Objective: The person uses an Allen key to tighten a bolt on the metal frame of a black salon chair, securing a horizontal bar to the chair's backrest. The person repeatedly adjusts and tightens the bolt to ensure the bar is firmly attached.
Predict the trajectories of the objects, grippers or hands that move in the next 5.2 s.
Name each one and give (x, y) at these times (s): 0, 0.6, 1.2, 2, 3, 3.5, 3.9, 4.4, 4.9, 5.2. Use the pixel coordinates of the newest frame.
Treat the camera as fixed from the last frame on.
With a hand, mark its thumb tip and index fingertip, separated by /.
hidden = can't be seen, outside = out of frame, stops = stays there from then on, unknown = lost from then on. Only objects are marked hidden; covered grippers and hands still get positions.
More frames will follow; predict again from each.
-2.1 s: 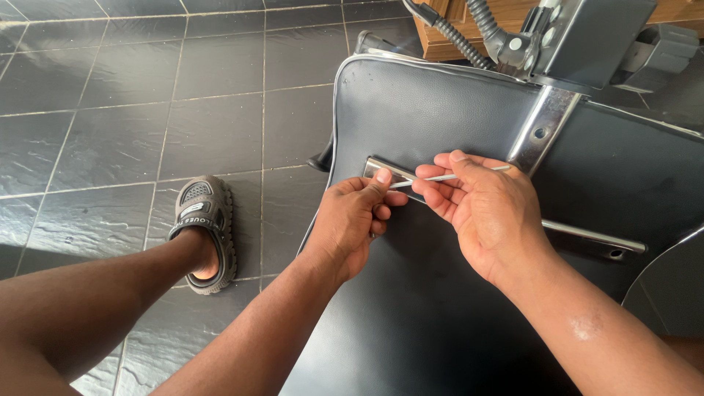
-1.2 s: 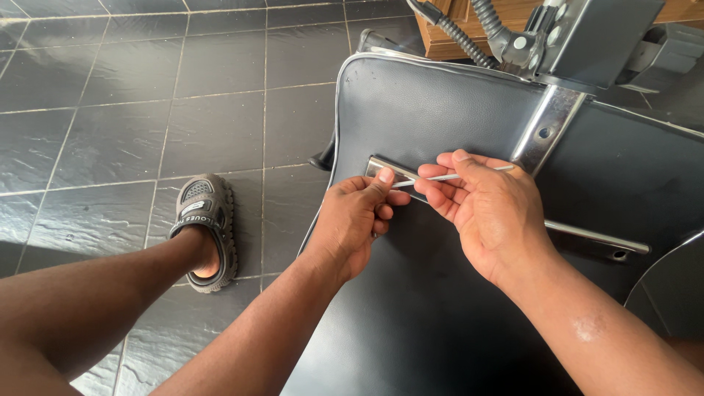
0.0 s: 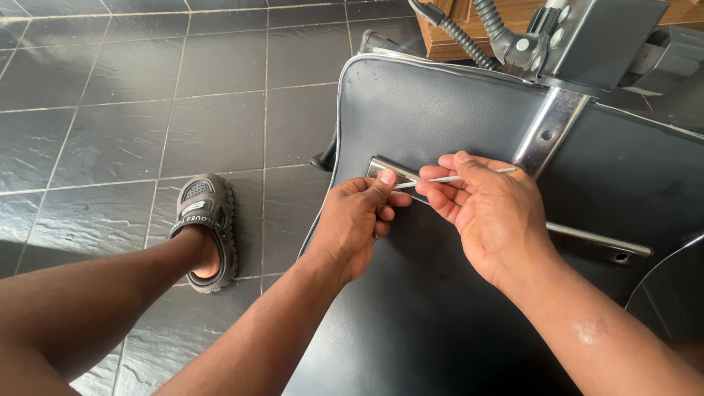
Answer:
silver Allen key: (447, 178) (447, 179) (446, 178) (446, 176) (439, 193) (441, 201) (441, 202) (441, 201) (436, 202) (434, 208)
silver bolt: hidden hidden hidden (380, 223) (365, 220) (365, 220) (365, 220) (365, 220) (361, 223) (355, 228)
left hand: (388, 169)/(395, 191) (388, 169)/(395, 192) (389, 169)/(395, 193) (380, 170)/(395, 184) (377, 168)/(398, 185) (381, 175)/(404, 186) (380, 175)/(402, 187) (379, 175)/(401, 188) (376, 180)/(400, 190) (374, 182)/(396, 197)
right hand: (462, 154)/(446, 161) (463, 155)/(447, 162) (463, 154)/(446, 162) (465, 148)/(449, 161) (475, 191)/(464, 188) (486, 196)/(462, 194) (484, 199)/(460, 200) (485, 196)/(457, 199) (486, 194)/(460, 203) (480, 198)/(453, 209)

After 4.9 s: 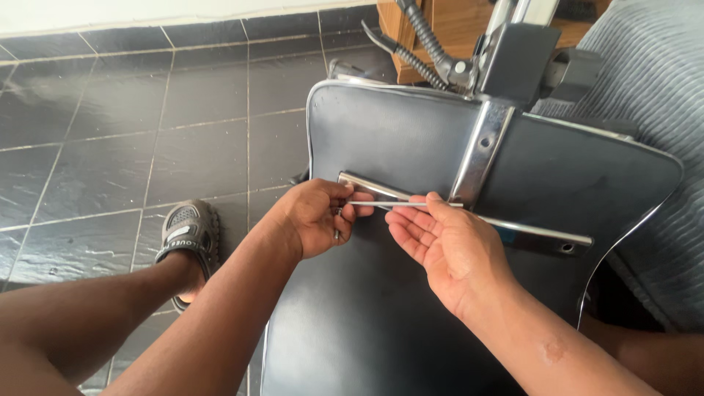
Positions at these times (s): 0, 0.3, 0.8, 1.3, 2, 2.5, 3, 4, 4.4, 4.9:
silver Allen key: (397, 204) (396, 208) (413, 190) (590, 187) outside outside (667, 221) outside outside outside
silver bolt: (336, 225) (331, 231) (341, 214) (514, 127) outside outside outside outside outside outside
left hand: (347, 188)/(367, 195) (345, 190)/(365, 202) (347, 160)/(370, 186) (494, 101)/(499, 103) outside outside outside outside/(675, 107) (702, 40)/(672, 105) (683, 51)/(670, 129)
right hand: (434, 193)/(416, 203) (430, 196)/(410, 208) (461, 173)/(437, 185) (536, 158)/(532, 134) outside outside outside outside outside outside

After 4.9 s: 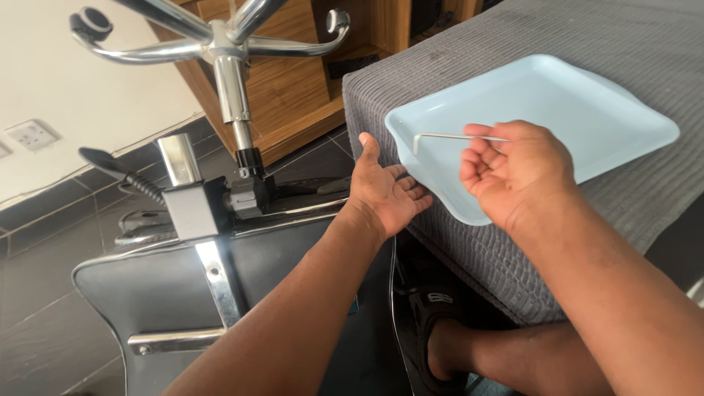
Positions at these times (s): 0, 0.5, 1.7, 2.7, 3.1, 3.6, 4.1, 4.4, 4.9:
silver Allen key: (456, 136) (247, 243) (190, 358) (196, 348) (195, 351) (204, 355) stops
left hand: (360, 132)/(406, 172) (173, 202)/(235, 205) (158, 335)/(171, 332) (164, 337)/(183, 334) (151, 348)/(171, 342) (152, 346)/(169, 343) (152, 346)/(169, 343) (155, 346)/(172, 334) (155, 339)/(173, 331)
right hand: (497, 123)/(476, 129) (259, 246)/(249, 240) (195, 369)/(199, 371) (208, 350)/(214, 356) (212, 352)/(214, 354) (241, 323)/(228, 350) (227, 361)/(218, 361) (225, 368)/(218, 369) (225, 365)/(217, 366)

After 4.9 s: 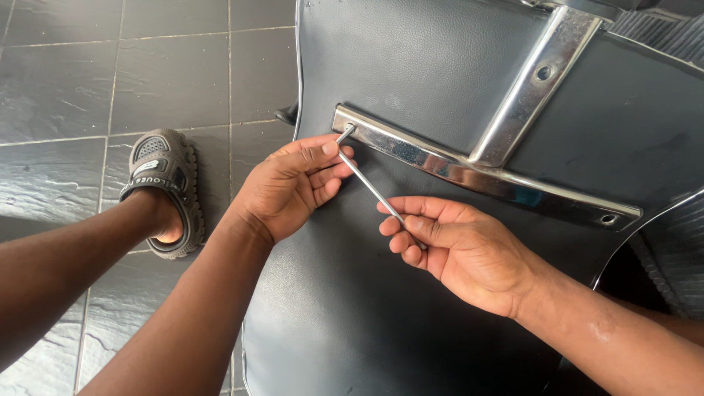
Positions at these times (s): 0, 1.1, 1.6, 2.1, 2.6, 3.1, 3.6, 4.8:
silver Allen key: (375, 192) (379, 193) (389, 178) (394, 177) (390, 178) (392, 179) (407, 163) (418, 136)
left hand: (329, 141)/(344, 142) (326, 138)/(332, 140) (328, 146)/(328, 149) (336, 139)/(342, 138) (338, 148)/(343, 145) (340, 142)/(345, 141) stops
right hand: (413, 216)/(384, 210) (414, 212)/(384, 212) (413, 195)/(407, 208) (418, 192)/(408, 207) (418, 190)/(416, 204) (417, 193)/(416, 208) (438, 175)/(436, 175) (458, 120)/(426, 144)

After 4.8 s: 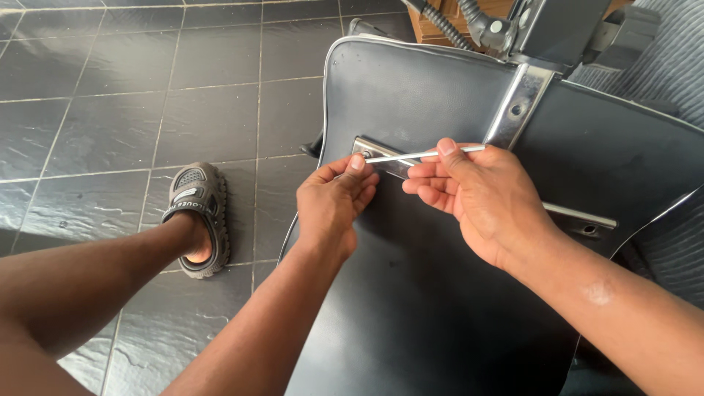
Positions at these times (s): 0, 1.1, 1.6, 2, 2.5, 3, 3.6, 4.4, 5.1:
silver Allen key: (420, 154) (425, 150) (419, 152) (417, 142) (420, 139) (423, 140) (416, 126) (386, 91) (382, 93)
left hand: (357, 155)/(362, 159) (382, 156)/(357, 154) (383, 186)/(362, 162) (342, 177)/(353, 136) (343, 181)/(357, 135) (358, 150)/(357, 136) (356, 149)/(357, 140) (355, 156)/(355, 143) (354, 159)/(353, 141)
right hand: (450, 139)/(426, 160) (497, 137)/(419, 194) (501, 131)/(417, 191) (490, 119)/(395, 123) (484, 105)/(426, 143) (444, 98)/(424, 124) (379, 119)/(417, 103) (362, 112)/(383, 75) (354, 98)/(376, 84)

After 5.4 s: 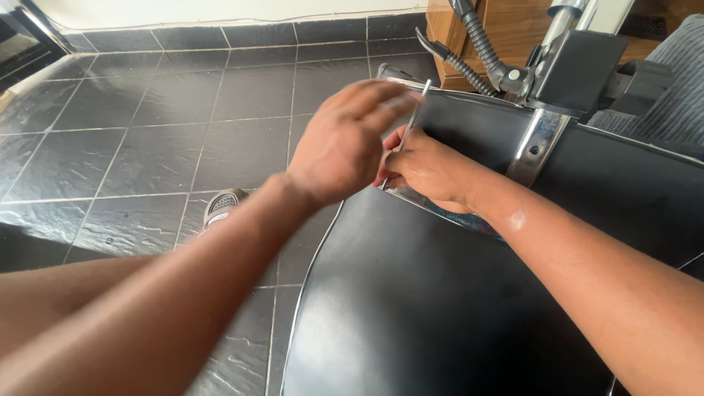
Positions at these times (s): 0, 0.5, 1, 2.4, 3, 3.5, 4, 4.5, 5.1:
silver Allen key: (406, 133) (402, 147) (397, 148) (359, 200) (374, 222) (385, 228) (384, 224) (391, 212) (414, 213)
left hand: (382, 136)/(410, 100) (396, 154)/(414, 130) (393, 159)/(401, 132) (361, 203)/(340, 225) (375, 221)/(375, 257) (385, 227)/(394, 256) (365, 260)/(374, 257) (389, 172)/(386, 186) (387, 183)/(401, 191)
right hand: (382, 161)/(381, 149) (388, 181)/(385, 171) (433, 191)/(424, 170) (421, 201)/(416, 180) (421, 200)/(413, 185) (412, 232)/(406, 207) (384, 226)/(372, 222) (396, 226)/(379, 226) (432, 231)/(423, 241)

